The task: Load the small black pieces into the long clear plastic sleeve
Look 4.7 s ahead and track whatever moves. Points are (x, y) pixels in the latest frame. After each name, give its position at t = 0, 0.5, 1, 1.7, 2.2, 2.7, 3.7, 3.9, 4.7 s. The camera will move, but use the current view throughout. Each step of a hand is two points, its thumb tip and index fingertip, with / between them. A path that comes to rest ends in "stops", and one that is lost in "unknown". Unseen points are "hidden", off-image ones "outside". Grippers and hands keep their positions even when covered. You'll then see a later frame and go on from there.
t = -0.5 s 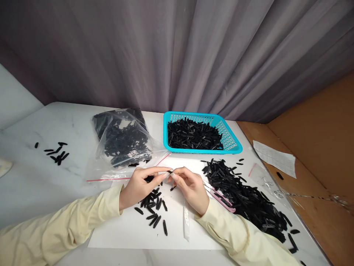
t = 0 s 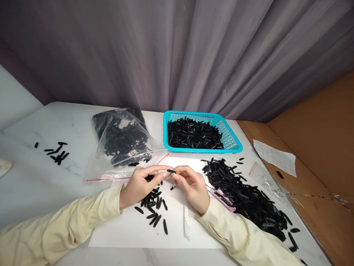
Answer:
long white plastic-wrapped blade tool: (186, 218) (186, 218) (186, 218) (186, 218) (186, 218) (182, 210) hidden hidden hidden
small black piece: (171, 171) (171, 171) (172, 171) (171, 172) (170, 172) (169, 178) (165, 179) (159, 172) (143, 155)
handful of small black pieces: (149, 178) (149, 178) (150, 179) hidden hidden hidden (135, 182) (126, 180) (107, 173)
left hand: (165, 173)/(170, 170) (164, 173)/(170, 169) (165, 174)/(171, 170) (171, 170)/(171, 179) (168, 167)/(162, 179) (169, 171)/(160, 184) (161, 173)/(154, 192) (151, 167)/(147, 188) (132, 154)/(131, 175)
right hand: (174, 174)/(172, 173) (174, 174)/(172, 173) (173, 175)/(172, 174) (179, 174)/(170, 173) (193, 171)/(184, 166) (189, 186)/(188, 189) (211, 207)/(199, 208) (181, 207)/(171, 202) (151, 175)/(146, 189)

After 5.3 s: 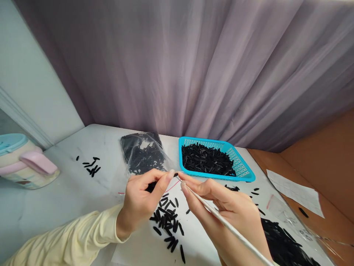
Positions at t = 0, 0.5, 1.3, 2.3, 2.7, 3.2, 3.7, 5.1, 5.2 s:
long white plastic-wrapped blade tool: (231, 228) (172, 237) (250, 222) (225, 244) (194, 253) stops
handful of small black pieces: (151, 186) (160, 176) (156, 175) hidden hidden hidden (175, 205) stops
left hand: (168, 175)/(168, 188) (177, 166)/(173, 180) (175, 163)/(169, 180) (202, 158)/(201, 164) (207, 179)/(209, 182) (192, 192)/(197, 194) (190, 201)/(194, 200) (188, 203)/(194, 198) (189, 204)/(195, 199)
right hand: (185, 189)/(181, 196) (179, 187)/(171, 184) (187, 177)/(186, 187) (207, 205)/(200, 209) (202, 211)/(201, 214) (186, 212)/(184, 219) (198, 204)/(191, 203) stops

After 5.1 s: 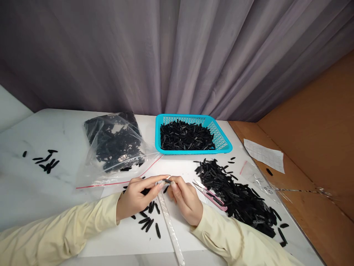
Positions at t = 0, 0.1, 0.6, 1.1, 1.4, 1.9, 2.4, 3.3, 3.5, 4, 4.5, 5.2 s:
small black piece: hidden hidden hidden hidden hidden hidden hidden (153, 184) (164, 185) (169, 184) stops
handful of small black pieces: (145, 191) (145, 191) (146, 192) (146, 192) (146, 192) (146, 192) (148, 184) hidden hidden (148, 192) (147, 190) (146, 194)
left hand: (161, 184)/(168, 178) (161, 185)/(168, 179) (161, 185)/(169, 178) (162, 184)/(170, 178) (162, 184)/(169, 178) (161, 184)/(169, 177) (155, 168)/(164, 166) (156, 169)/(162, 172) (159, 171)/(165, 172) (162, 186)/(171, 182) (161, 183)/(169, 180) (160, 187)/(170, 179)
right hand: (173, 184)/(165, 184) (173, 184)/(165, 184) (174, 180)/(169, 191) (173, 178)/(170, 190) (173, 179)/(170, 189) (173, 180)/(167, 183) (191, 138)/(190, 137) (158, 182)/(160, 186) (168, 181)/(173, 184) (172, 185)/(177, 182) (172, 185)/(175, 183) (174, 184)/(173, 183)

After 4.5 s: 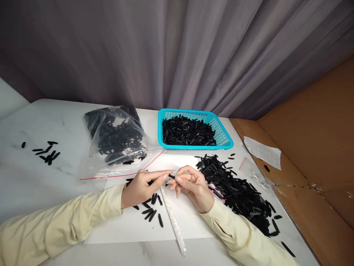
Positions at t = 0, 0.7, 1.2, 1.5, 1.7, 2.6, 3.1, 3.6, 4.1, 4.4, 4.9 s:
small black piece: (172, 177) (172, 176) (172, 176) (172, 175) (172, 175) (171, 177) (177, 167) hidden hidden hidden hidden
small black piece: hidden hidden hidden hidden hidden hidden hidden hidden (156, 182) (157, 184) (163, 179)
left hand: (164, 176)/(172, 174) (165, 180)/(174, 173) (165, 180)/(175, 174) (166, 178)/(174, 171) (166, 178)/(174, 173) (165, 178)/(174, 171) (162, 168)/(171, 165) (159, 161)/(169, 164) (166, 169)/(173, 171) (165, 168)/(172, 176) (168, 170)/(174, 168)
right hand: (177, 178)/(179, 177) (178, 177)/(177, 176) (177, 176)/(176, 177) (178, 175)/(177, 176) (178, 174)/(177, 176) (175, 180)/(176, 176) (182, 169)/(185, 166) (153, 179)/(153, 180) (159, 183)/(164, 181) (159, 181)/(164, 184) (167, 179)/(167, 177)

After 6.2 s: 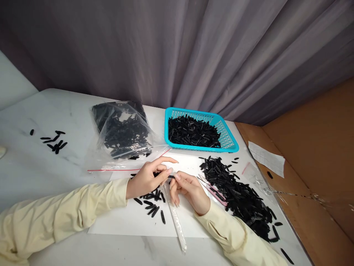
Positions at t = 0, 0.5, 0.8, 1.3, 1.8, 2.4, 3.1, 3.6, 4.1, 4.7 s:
small black piece: (171, 177) (178, 168) hidden hidden hidden hidden hidden hidden hidden hidden
left hand: (172, 169)/(176, 164) (170, 163)/(175, 161) (165, 154)/(174, 159) (165, 154)/(175, 166) (173, 168)/(178, 165) (174, 170)/(179, 163) (174, 170)/(178, 162) (173, 172)/(178, 162) (167, 160)/(177, 160) (169, 159)/(176, 163)
right hand: (176, 173)/(173, 187) (183, 168)/(181, 175) (188, 142)/(189, 140) (161, 173)/(156, 177) (175, 173)/(176, 176) (177, 172)/(177, 175) (180, 169)/(173, 181) (177, 172)/(174, 184) (194, 144)/(195, 144) (161, 171)/(166, 177)

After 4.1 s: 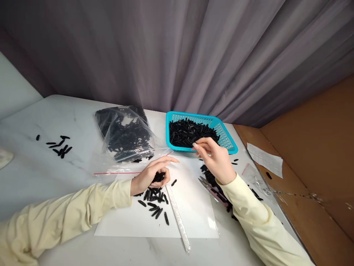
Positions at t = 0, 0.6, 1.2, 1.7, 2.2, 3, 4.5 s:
small black piece: hidden hidden (175, 176) (179, 171) stops
left hand: (169, 162)/(178, 163) (171, 162)/(178, 165) (177, 172)/(181, 164) (175, 165)/(177, 165) (176, 170)/(180, 174) (174, 170)/(179, 170) (173, 172)/(178, 169)
right hand: (194, 147)/(196, 147) (164, 173)/(169, 180) (178, 172)/(177, 183) (180, 174)/(181, 174) (184, 168)/(185, 174) (181, 170)/(181, 173) (182, 171)/(175, 178)

